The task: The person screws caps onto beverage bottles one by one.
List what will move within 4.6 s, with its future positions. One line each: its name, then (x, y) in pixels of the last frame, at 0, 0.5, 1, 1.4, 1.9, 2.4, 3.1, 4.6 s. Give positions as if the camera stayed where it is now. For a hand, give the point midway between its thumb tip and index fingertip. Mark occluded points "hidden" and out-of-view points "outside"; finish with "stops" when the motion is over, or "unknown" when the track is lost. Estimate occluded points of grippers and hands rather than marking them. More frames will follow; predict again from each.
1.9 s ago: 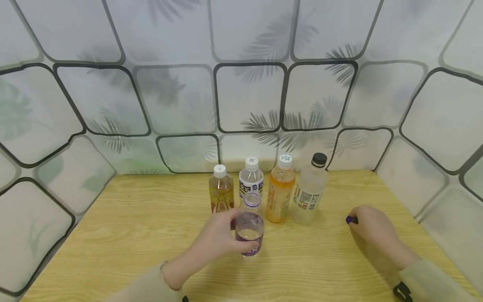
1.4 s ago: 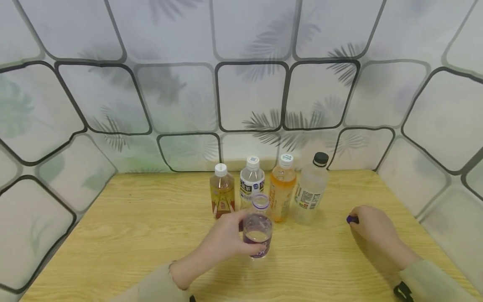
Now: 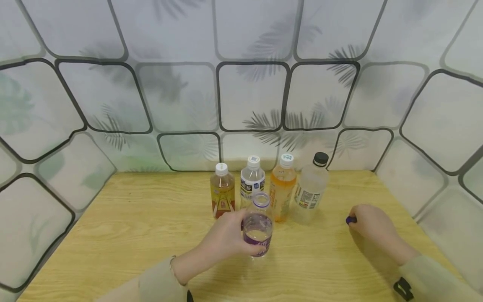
purple bottle cap: (350, 220) (348, 218) (346, 213) (347, 208) (344, 204) (334, 200) (323, 200) (282, 187)
right hand: (349, 222) (345, 219) (343, 214) (343, 210) (340, 206) (332, 201) (319, 202) (279, 188)

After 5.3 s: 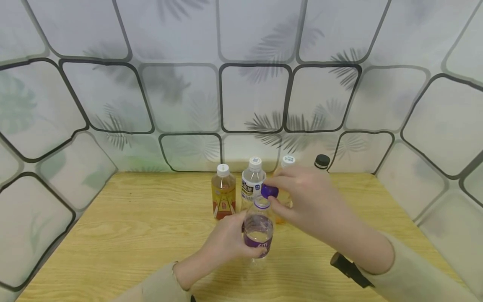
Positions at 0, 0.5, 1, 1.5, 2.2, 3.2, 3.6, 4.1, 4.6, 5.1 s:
purple bottle cap: (269, 190) (262, 197) stops
right hand: (266, 192) (260, 197) (259, 199) (261, 201) (255, 195) (253, 202) (258, 198) stops

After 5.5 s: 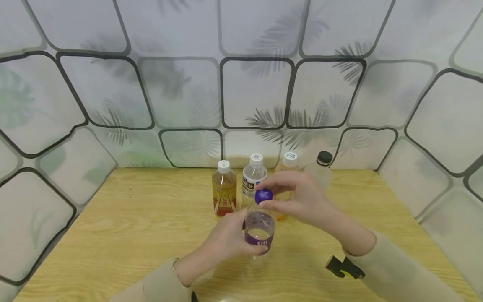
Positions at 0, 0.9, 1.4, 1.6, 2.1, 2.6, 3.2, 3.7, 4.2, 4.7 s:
clear water bottle with purple label: (260, 228) (260, 229) (261, 229) (261, 229) (260, 229) (260, 229) (259, 229) (247, 233) (225, 231) (201, 219)
purple bottle cap: (263, 196) (263, 197) (264, 197) (264, 197) (263, 197) (263, 196) (261, 197) (246, 202) (220, 199) (191, 188)
right hand: (259, 197) (269, 206) (272, 224) (272, 228) (267, 235) (264, 237) (264, 237) (253, 241) (230, 238) (211, 225)

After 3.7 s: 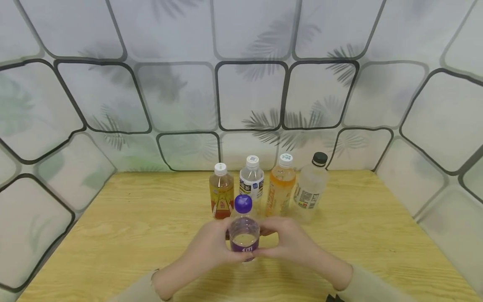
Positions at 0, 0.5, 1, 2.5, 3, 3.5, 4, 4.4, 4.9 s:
clear water bottle with purple label: (244, 234) (222, 233) (198, 222) (187, 190) (188, 188) stops
purple bottle cap: (243, 203) (218, 201) (189, 191) (178, 158) (180, 155) stops
left hand: (253, 240) (234, 239) (208, 228) (191, 195) (193, 188) (193, 188) (193, 194) (190, 200) (184, 215)
right hand: (250, 242) (228, 240) (208, 227) (196, 205) (195, 201) (196, 201) (195, 202) (200, 211) (221, 234)

